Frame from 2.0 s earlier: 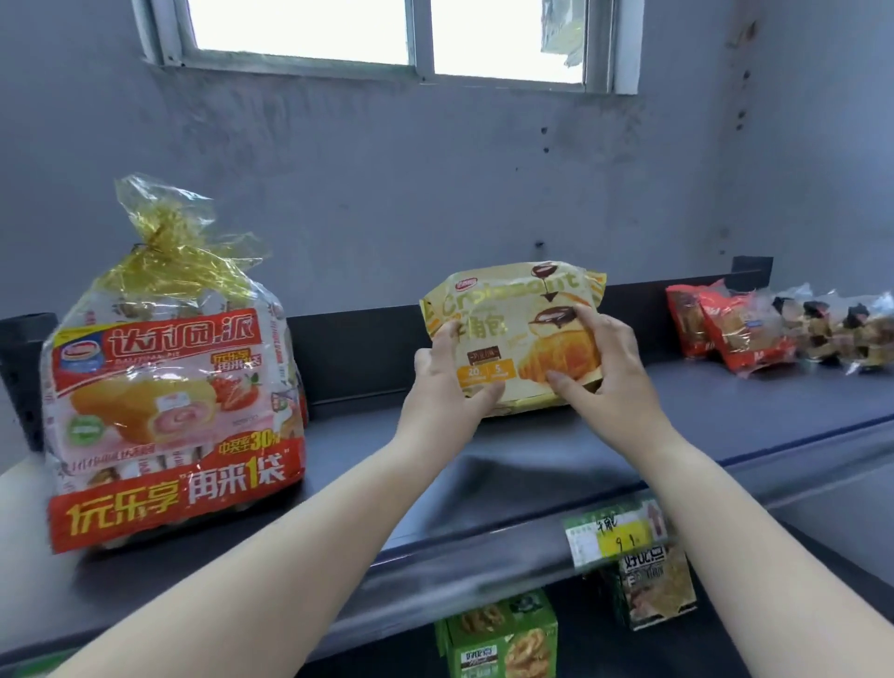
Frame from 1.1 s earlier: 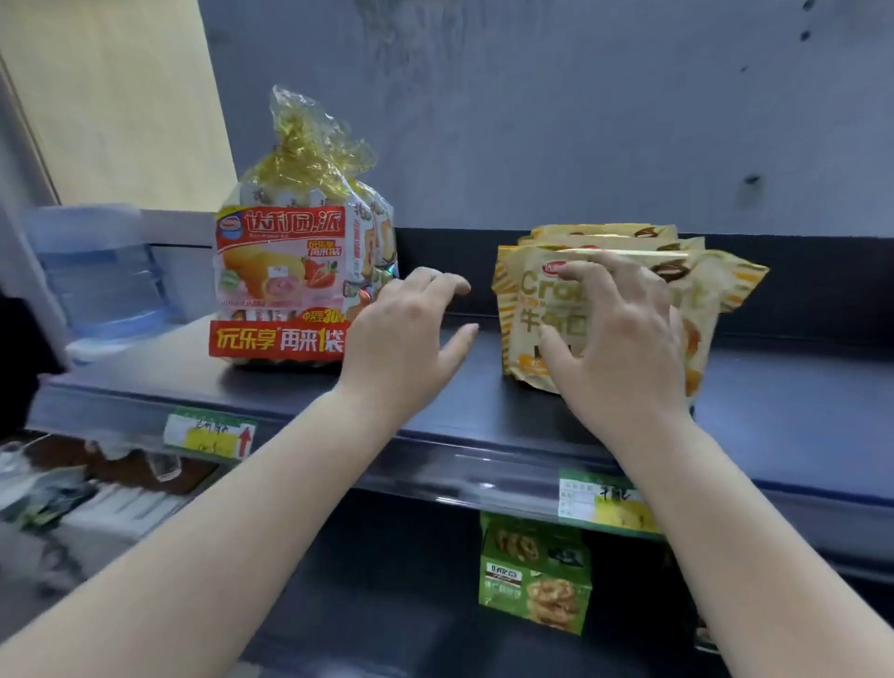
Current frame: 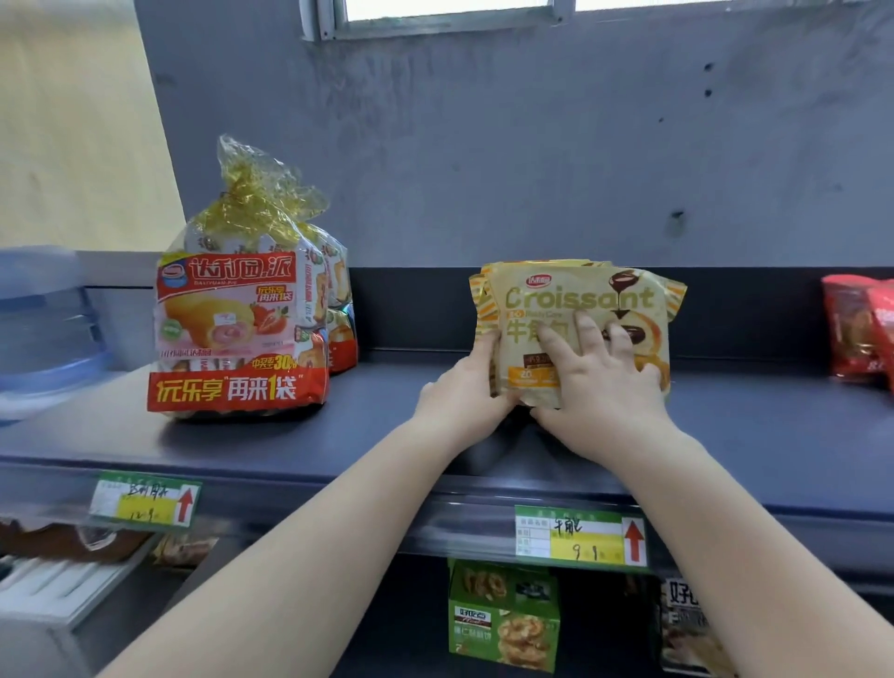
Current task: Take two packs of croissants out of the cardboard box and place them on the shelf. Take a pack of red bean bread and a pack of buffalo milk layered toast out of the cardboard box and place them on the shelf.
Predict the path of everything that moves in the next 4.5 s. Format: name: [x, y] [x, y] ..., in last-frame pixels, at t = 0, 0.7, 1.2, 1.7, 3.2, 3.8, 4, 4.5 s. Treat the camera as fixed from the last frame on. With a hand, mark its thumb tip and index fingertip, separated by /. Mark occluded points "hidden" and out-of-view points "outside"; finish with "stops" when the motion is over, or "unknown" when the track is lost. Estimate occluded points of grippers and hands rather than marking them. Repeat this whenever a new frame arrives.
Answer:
pair of yellow croissant packs: [580, 335] [587, 355] [521, 324] stops
left hand: [525, 383]/[500, 323] [506, 379]/[493, 340] [180, 478]/[183, 451] outside outside outside outside outside
right hand: [525, 389]/[539, 309] [538, 425]/[540, 382] [223, 482]/[229, 445] outside outside outside outside outside

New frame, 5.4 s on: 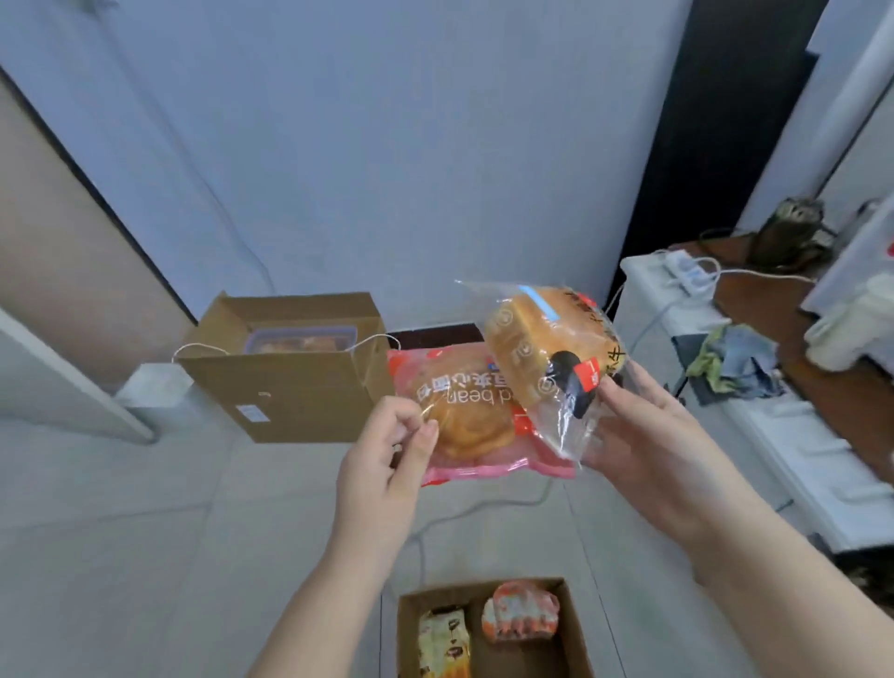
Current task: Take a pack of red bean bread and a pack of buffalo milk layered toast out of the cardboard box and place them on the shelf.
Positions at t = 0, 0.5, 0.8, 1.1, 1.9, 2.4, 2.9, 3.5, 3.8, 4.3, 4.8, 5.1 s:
red pack of red bean bread: [468, 415] outside outside outside hidden hidden hidden hidden hidden hidden hidden hidden
clear pack of buffalo milk layered toast: [549, 356] outside hidden hidden hidden hidden hidden hidden hidden hidden hidden hidden
left hand: [443, 423]/[433, 444] [805, 231]/[753, 268] outside unknown
right hand: [585, 390]/[558, 348] outside unknown

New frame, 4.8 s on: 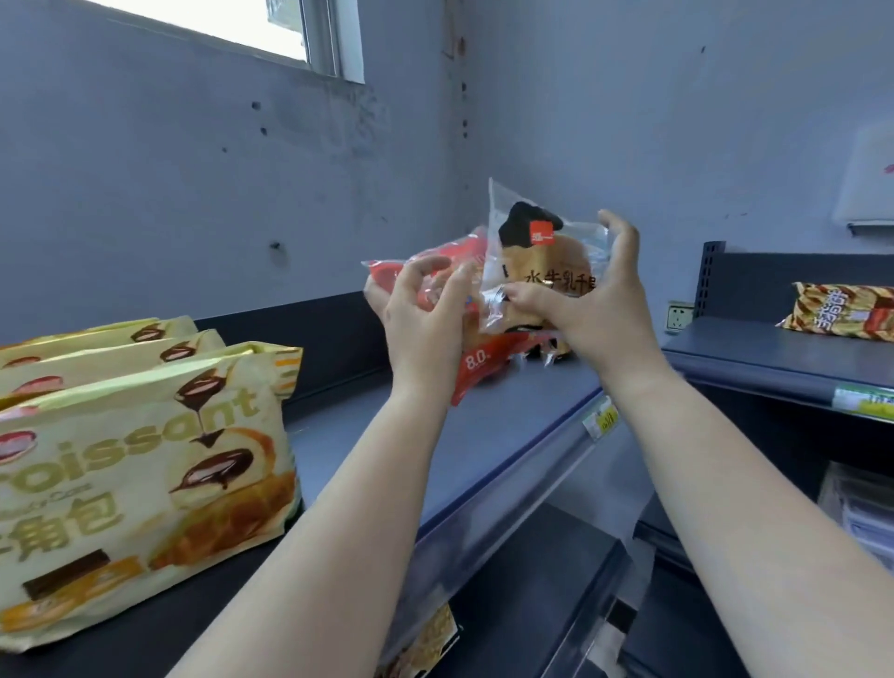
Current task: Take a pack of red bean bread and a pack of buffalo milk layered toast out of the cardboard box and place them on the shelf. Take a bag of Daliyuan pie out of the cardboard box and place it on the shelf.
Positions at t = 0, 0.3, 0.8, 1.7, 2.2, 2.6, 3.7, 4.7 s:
red pack of red bean bread: [461, 322] [444, 314] [497, 328] [486, 357] [481, 353] [481, 353] hidden hidden
clear pack of buffalo milk layered toast: [545, 266] [541, 238] [560, 269] [595, 326] [643, 319] hidden hidden hidden
left hand: [470, 260]/[469, 261] [459, 285]/[444, 262] [515, 301]/[501, 266] [519, 346]/[468, 296] [510, 311]/[482, 277] [277, 591]/[213, 589] unknown
right hand: [502, 290]/[589, 208] [506, 257]/[573, 209] [533, 286]/[571, 229] [569, 345]/[592, 287] [579, 316]/[576, 288] [335, 554]/[305, 509] unknown

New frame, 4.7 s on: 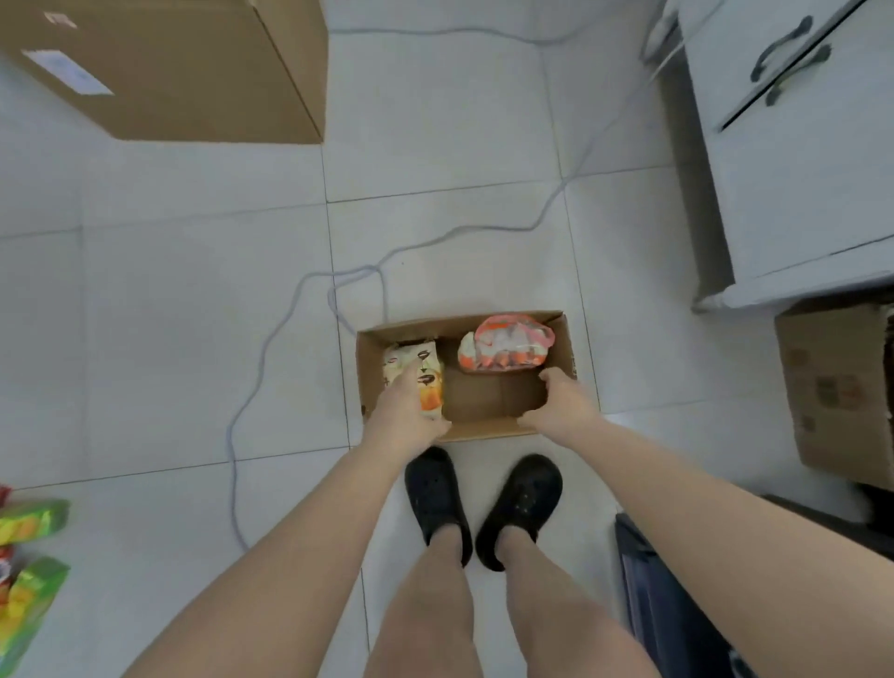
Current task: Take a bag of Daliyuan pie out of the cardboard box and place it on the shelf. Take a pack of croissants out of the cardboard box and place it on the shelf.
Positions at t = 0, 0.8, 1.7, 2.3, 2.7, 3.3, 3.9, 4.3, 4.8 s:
left hand: [454, 425]/[422, 358] [477, 366]/[459, 343] unknown
right hand: [519, 416]/[541, 371] [515, 356]/[536, 335] unknown

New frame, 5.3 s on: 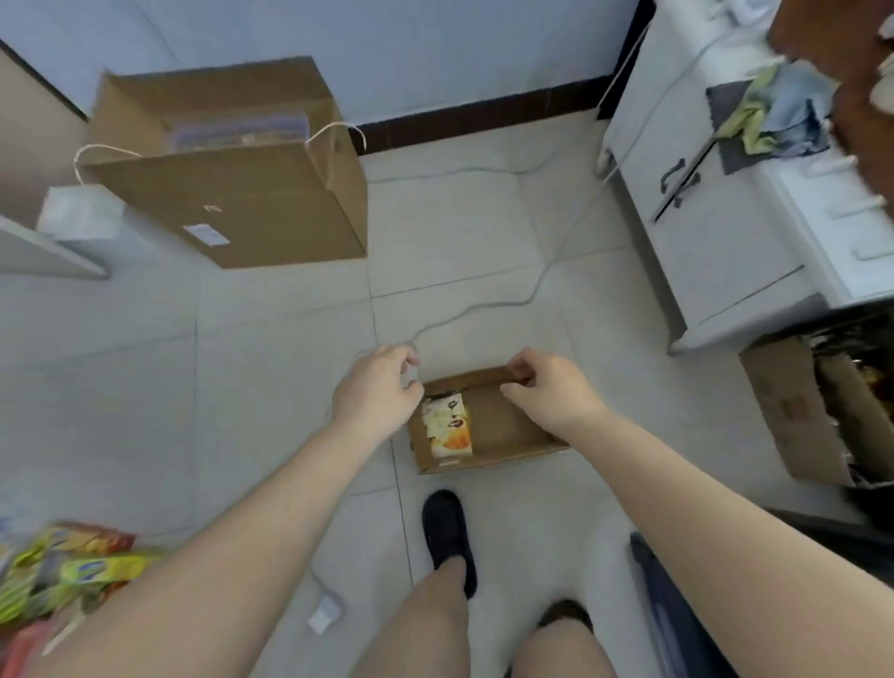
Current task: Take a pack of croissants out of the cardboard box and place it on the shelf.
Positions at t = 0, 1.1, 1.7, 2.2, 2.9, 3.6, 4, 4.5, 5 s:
single yellow croissant pack: [447, 426] [444, 427] [483, 416] [477, 388] outside hidden hidden hidden hidden
left hand: [413, 376]/[415, 357] [447, 427]/[422, 422] [474, 413]/[466, 409] [465, 391]/[456, 385] outside unknown
right hand: [503, 386]/[506, 367] [467, 427]/[467, 427] [481, 425]/[499, 417] [497, 380]/[501, 381] outside unknown

